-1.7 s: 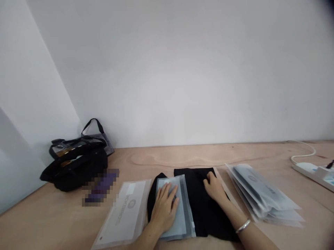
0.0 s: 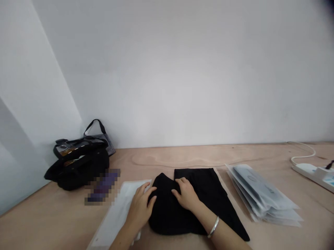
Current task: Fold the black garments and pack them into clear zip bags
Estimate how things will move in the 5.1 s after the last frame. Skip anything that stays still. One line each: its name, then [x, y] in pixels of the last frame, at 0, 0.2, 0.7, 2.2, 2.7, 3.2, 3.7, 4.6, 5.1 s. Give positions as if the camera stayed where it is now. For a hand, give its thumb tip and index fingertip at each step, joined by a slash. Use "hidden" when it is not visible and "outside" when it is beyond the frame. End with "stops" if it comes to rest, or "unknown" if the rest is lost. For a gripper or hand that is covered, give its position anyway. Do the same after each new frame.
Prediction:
black balaclava: [185, 189] [187, 192] [197, 192] [193, 200] [196, 207] [196, 210] [195, 209] [192, 204] [206, 207]
left hand: [153, 195]/[156, 189] [167, 201]/[172, 192] [181, 185]/[185, 172] [171, 174]/[173, 173] [164, 216]/[169, 218] [186, 214]/[185, 195] [184, 214]/[184, 195] [177, 203]/[178, 192] [180, 206]/[176, 189]
right hand: [175, 188]/[175, 178] [190, 185]/[187, 182] [208, 187]/[205, 178] [208, 175]/[204, 175] [230, 221]/[224, 216] [221, 207]/[220, 205] [199, 176]/[198, 171] [180, 173]/[179, 168] [202, 203]/[200, 187]

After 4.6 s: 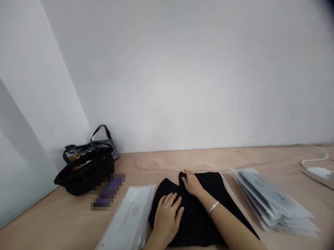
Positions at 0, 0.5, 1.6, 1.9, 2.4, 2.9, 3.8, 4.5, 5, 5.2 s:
frosted zip bag with logo: [270, 192] [270, 192] [200, 191] [192, 212] [190, 213] [187, 214] stops
black balaclava: [198, 210] [198, 217] stops
black balaclava: hidden hidden hidden hidden hidden hidden hidden hidden [191, 204] [205, 196]
left hand: [183, 208]/[183, 197] [185, 212]/[181, 194] [177, 202]/[175, 186] [184, 209]/[187, 208] [202, 213]/[198, 194] [196, 197]/[193, 185] [194, 195]/[193, 184] [190, 196]/[190, 187] [183, 204]/[186, 191] [186, 205]/[187, 192]
right hand: [185, 177]/[184, 172] [208, 209]/[206, 191] [215, 194]/[204, 189] [203, 208]/[195, 206] [210, 205]/[208, 189] [207, 198]/[203, 190] [197, 189]/[197, 195] [205, 207]/[202, 209] [189, 198]/[193, 202] [206, 189]/[208, 189]

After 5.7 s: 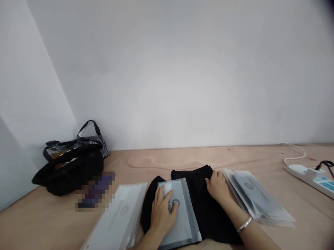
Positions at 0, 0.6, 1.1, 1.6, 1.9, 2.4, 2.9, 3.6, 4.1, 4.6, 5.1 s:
frosted zip bag with logo: [177, 212] [159, 206] [119, 218] stops
black balaclava: [199, 187] [203, 189] [202, 190] [202, 189] [197, 185] [186, 188] [190, 191] [189, 199] [191, 205] [192, 210] [190, 210]
left hand: [174, 203]/[172, 191] [153, 192]/[151, 180] [117, 202]/[121, 195] [179, 198]/[178, 187] [174, 198]/[171, 186] [173, 197]/[175, 184] [178, 192]/[174, 179] [177, 189]/[171, 181] [166, 177]/[172, 173] [170, 234]/[173, 227] [181, 221]/[180, 199]
right hand: [208, 177]/[211, 171] [191, 190]/[193, 177] [195, 196]/[194, 179] [218, 187]/[210, 183] [200, 184]/[190, 177] [203, 192]/[194, 183] [216, 190]/[205, 184] [203, 184]/[198, 178] [216, 179]/[209, 171] [225, 225]/[222, 217] [208, 175]/[205, 171]

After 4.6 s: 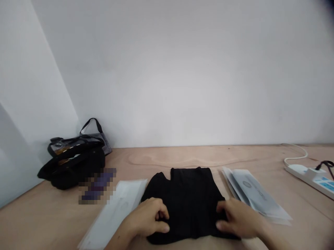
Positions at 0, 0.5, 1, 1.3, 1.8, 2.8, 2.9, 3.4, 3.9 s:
frosted zip bag with logo: [257, 192] [257, 192] [257, 192] [257, 192] [257, 192] [190, 180] [178, 198] [172, 215] [172, 215]
black balaclava: [188, 205] [187, 206] [186, 204] [185, 206] [195, 211] stops
left hand: [167, 228]/[170, 222] [178, 216]/[178, 196] [178, 215]/[176, 194] [177, 215]/[176, 194] [180, 211]/[174, 191] [165, 198]/[164, 181] [164, 198]/[165, 182] [182, 220]/[184, 197] [182, 192]/[182, 180]
right hand: [220, 221]/[219, 214] [206, 174]/[204, 169] [186, 179]/[188, 170] [174, 185]/[177, 173] [187, 201]/[189, 186] [204, 187]/[190, 179] [195, 196]/[183, 193] [198, 201]/[201, 188] [183, 178]/[183, 182]

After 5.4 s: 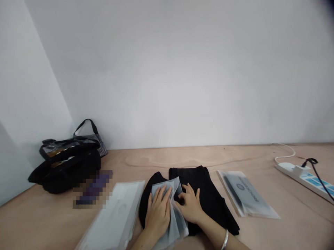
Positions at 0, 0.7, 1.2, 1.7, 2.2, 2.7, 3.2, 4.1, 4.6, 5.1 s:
frosted zip bag with logo: [169, 212] [171, 214] [170, 216] [116, 215] [113, 216] stops
black balaclava: [178, 199] [197, 181] [197, 184] [197, 183] [197, 183] [195, 182] [181, 187] [189, 189] [183, 191] [184, 192]
left hand: [168, 200]/[172, 187] [169, 203]/[169, 191] [162, 202]/[162, 194] [117, 201]/[117, 191] [168, 205]/[167, 193] [171, 206]/[168, 192] [169, 208]/[164, 194] [193, 191]/[191, 180] [161, 189]/[155, 180] [176, 193]/[171, 180]
right hand: [174, 201]/[178, 202] [208, 171]/[209, 168] [190, 188]/[191, 175] [196, 182]/[194, 175] [208, 180]/[210, 178] [203, 175]/[205, 169] [177, 178]/[176, 180] [208, 190]/[201, 178] [206, 184]/[201, 175] [195, 187]/[192, 179]

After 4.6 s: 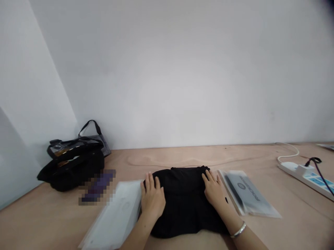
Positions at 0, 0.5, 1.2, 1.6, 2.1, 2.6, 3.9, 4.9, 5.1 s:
frosted zip bag with logo: [248, 193] [248, 193] [248, 193] [248, 193] [248, 193] [248, 193] [250, 189] [174, 204] [173, 205]
black balaclava: [183, 189] [183, 190] [184, 200] stops
left hand: [162, 187]/[157, 178] [177, 191]/[172, 179] [161, 182]/[165, 184] [166, 212]/[170, 206] [172, 200]/[172, 186] [173, 202]/[170, 187] [176, 202]/[173, 187] [184, 205]/[180, 189] [182, 187]/[182, 177]
right hand: [207, 183]/[201, 174] [196, 186]/[192, 178] [221, 191]/[213, 191] [210, 191]/[210, 193] [209, 168]/[207, 167] [182, 202]/[182, 184] [234, 178]/[230, 173] [201, 193]/[199, 186] [190, 179]/[189, 181]

